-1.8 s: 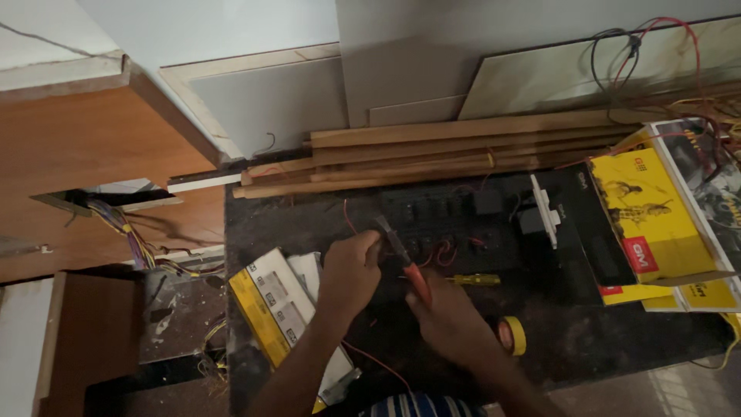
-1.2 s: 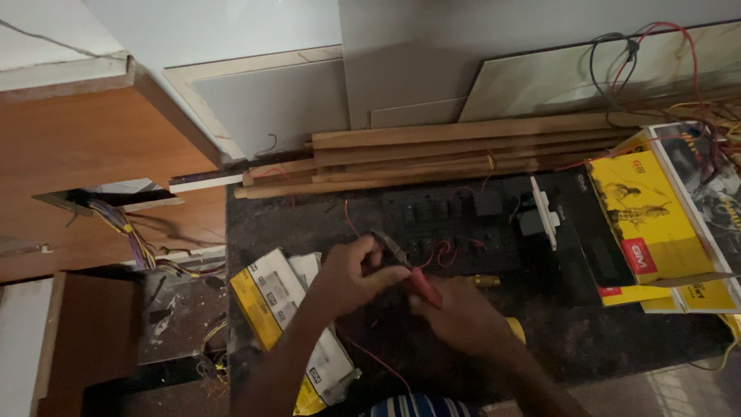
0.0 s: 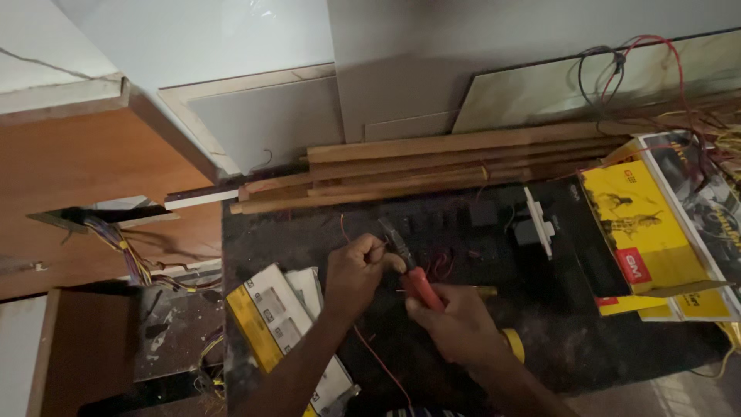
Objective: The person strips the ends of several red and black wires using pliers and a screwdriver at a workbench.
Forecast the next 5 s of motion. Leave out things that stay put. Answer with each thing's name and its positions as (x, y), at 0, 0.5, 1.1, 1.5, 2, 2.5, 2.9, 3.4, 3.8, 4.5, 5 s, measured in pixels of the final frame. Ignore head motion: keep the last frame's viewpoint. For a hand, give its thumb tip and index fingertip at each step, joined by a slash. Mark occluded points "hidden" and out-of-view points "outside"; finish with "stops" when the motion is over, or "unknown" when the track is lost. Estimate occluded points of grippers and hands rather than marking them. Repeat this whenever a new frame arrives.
red-handled pliers: (415, 275) (421, 264) (404, 316) (405, 320) (422, 330) stops
long red wire: (366, 345) (364, 365) (343, 335) (350, 347) (354, 361) (355, 368) (356, 371) (354, 369) (361, 356) stops
short red jumper wire: (345, 233) (345, 233) (345, 233) (396, 270) (420, 266) (423, 266) (427, 271) (433, 274) stops
left hand: (395, 254)/(369, 264) (386, 250)/(364, 269) (325, 225)/(330, 229) (374, 233)/(385, 244) (408, 253)/(416, 270) (411, 257)/(415, 267) (420, 267)/(419, 276) (427, 287)/(426, 290) (418, 307)/(419, 293) (422, 290)/(428, 286) (421, 296)/(426, 291)
right hand: (409, 305)/(414, 310) (414, 285)/(408, 296) (406, 331)/(408, 308) (407, 313)/(416, 297) (432, 269)/(428, 261) (434, 272)/(432, 250) (430, 280)/(432, 270) (439, 287)/(439, 283) (434, 299)/(434, 307) (436, 305)/(437, 291) (437, 293)/(437, 302)

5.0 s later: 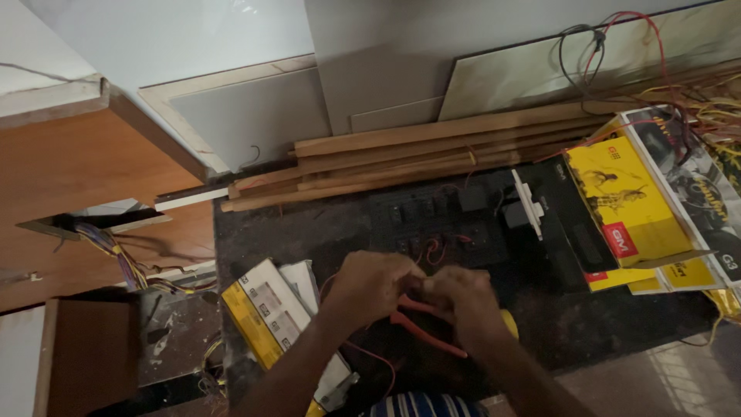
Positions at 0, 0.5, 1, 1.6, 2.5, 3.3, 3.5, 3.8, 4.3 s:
yellow screwdriver: (415, 275) (415, 275) (415, 275) (415, 275) (415, 275) (415, 275) (415, 275) (415, 275) (451, 268)
long red wire: (355, 346) (354, 346) (358, 346) (357, 345) (355, 346) (351, 338) (357, 346) (365, 348) (385, 342)
left hand: (413, 284)/(418, 279) (409, 276)/(412, 264) (407, 265)/(418, 258) (414, 267)/(419, 260) (404, 264)/(414, 260) (400, 255)/(404, 243) (404, 249)/(401, 241) (398, 231)/(392, 235) (405, 225)/(399, 232)
right hand: (429, 281)/(429, 289) (427, 281)/(419, 268) (432, 268)/(426, 279) (429, 271)/(425, 280) (426, 267)/(425, 289) (430, 248)/(431, 246) (421, 234)/(428, 229) (448, 272)/(453, 261) (458, 279)/(454, 278)

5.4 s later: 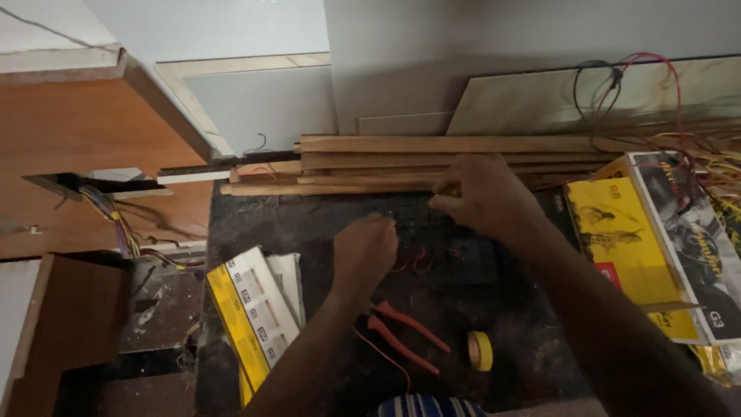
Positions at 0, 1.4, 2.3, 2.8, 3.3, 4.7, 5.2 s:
long red wire: (362, 338) (352, 334) (352, 329) (351, 329) (350, 328) (350, 325) (350, 321)
short red jumper wire: (398, 268) (393, 266) (390, 268) (389, 267) (387, 267) (388, 265) (383, 261)
left hand: (391, 230)/(387, 234) (383, 223)/(381, 218) (387, 221)/(384, 225) (388, 220)/(384, 228) (390, 218)/(389, 219) (395, 216)/(388, 218) (395, 208)/(394, 208)
right hand: (433, 207)/(440, 191) (401, 199)/(402, 181) (408, 190)/(413, 180) (408, 191)/(413, 176) (412, 203)/(416, 184) (413, 192)/(418, 178) (412, 195)/(414, 172)

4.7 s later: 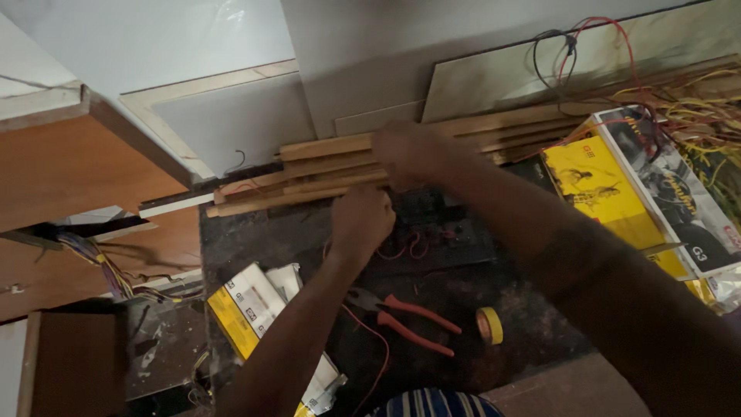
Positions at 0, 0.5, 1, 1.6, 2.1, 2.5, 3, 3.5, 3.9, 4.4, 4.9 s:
long red wire: (360, 321) (359, 317) (359, 309) (359, 307) (350, 313) (343, 311) (344, 310) (340, 323) (338, 329) (339, 335) (337, 336)
short red jumper wire: (387, 256) (381, 254) (378, 246) (378, 245) (374, 247) (372, 244) (376, 244) (380, 253) stops
left hand: (385, 208)/(379, 211) (383, 200)/(382, 200) (385, 198)/(380, 200) (387, 200)/(385, 195) (386, 203)/(382, 205) (384, 202)/(384, 201) (381, 200)/(372, 211) (385, 216)/(377, 196) stops
right hand: (399, 180)/(401, 167) (398, 183)/(397, 162) (396, 188)/(402, 176) (384, 182)/(387, 169) (385, 189)/(394, 181) (391, 196)/(393, 172) (387, 199)/(394, 176) (379, 200)/(385, 172) (391, 204)/(388, 191) (386, 194)/(389, 177) (405, 199)/(405, 183)

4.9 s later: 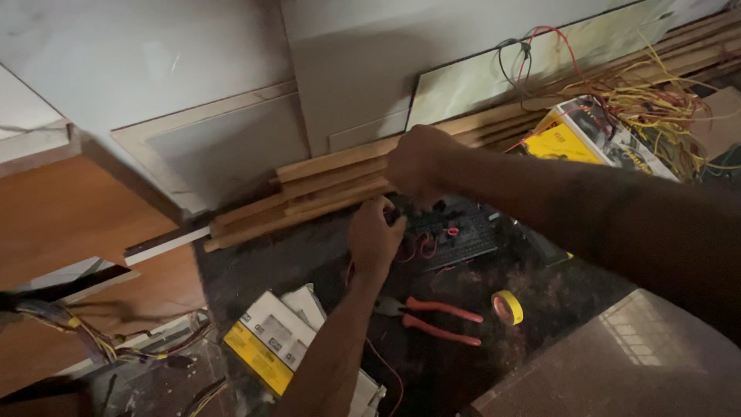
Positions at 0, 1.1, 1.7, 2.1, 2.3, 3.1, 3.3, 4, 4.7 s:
red-handled pliers: (426, 316) (426, 316) (426, 316) (426, 316) (426, 316) (423, 314) (462, 304) (444, 260) (438, 260)
yellow screwdriver: hidden hidden hidden (470, 267) (470, 265) (491, 261) stops
long red wire: (374, 349) (374, 352) (373, 349) (364, 326) (365, 317) (420, 240) (415, 246) (410, 217) (403, 217)
short red jumper wire: (404, 258) (404, 261) (403, 260) (380, 246) (380, 246) hidden hidden hidden hidden
left hand: (404, 218)/(388, 209) (408, 221)/(392, 210) (408, 220)/(392, 209) (378, 228)/(368, 236) (373, 218)/(370, 237) (425, 220)/(422, 219) (418, 219)/(415, 227) (422, 226)/(418, 227) (416, 235)/(412, 238)
right hand: (428, 200)/(424, 185) (425, 207)/(426, 197) (429, 192)/(437, 179) (466, 278)/(461, 264) (470, 281)/(468, 270) (442, 313)/(437, 306) (496, 304)/(489, 318) (465, 284)/(467, 293) (461, 281)/(463, 288)

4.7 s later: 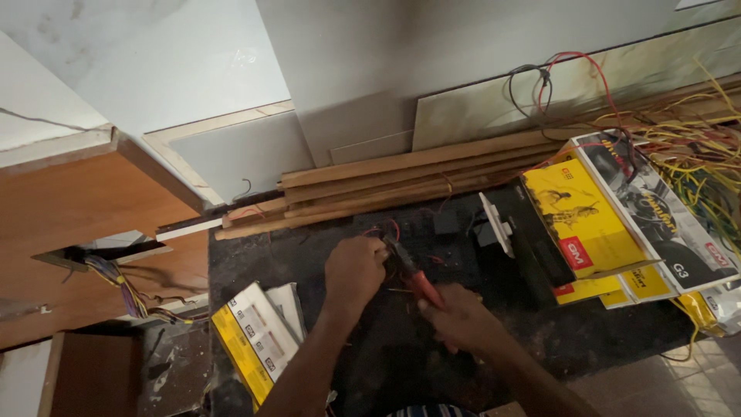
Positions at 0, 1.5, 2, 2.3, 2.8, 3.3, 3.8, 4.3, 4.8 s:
red-handled pliers: (419, 280) (421, 280) (426, 276) (424, 277) (424, 276) (430, 272) (429, 255) (436, 247) (431, 271)
long red wire: (375, 233) (372, 243) (370, 231) (369, 233) (366, 231) (319, 306) (324, 296) (321, 287) (303, 236)
left hand: (384, 252)/(381, 254) (374, 238)/(375, 242) (389, 249)/(392, 254) (390, 251)/(390, 254) (395, 246)/(392, 254) (417, 267)/(380, 271) (410, 242)/(382, 248) (390, 218)/(369, 231) (393, 224)/(396, 219)
right hand: (421, 305)/(425, 313) (415, 295)/(413, 314) (418, 299)/(414, 306) (423, 296)/(429, 298) (421, 297)/(431, 295) (431, 295)/(446, 305) (430, 280)/(440, 289) (426, 258)/(408, 265) (422, 277)/(409, 295)

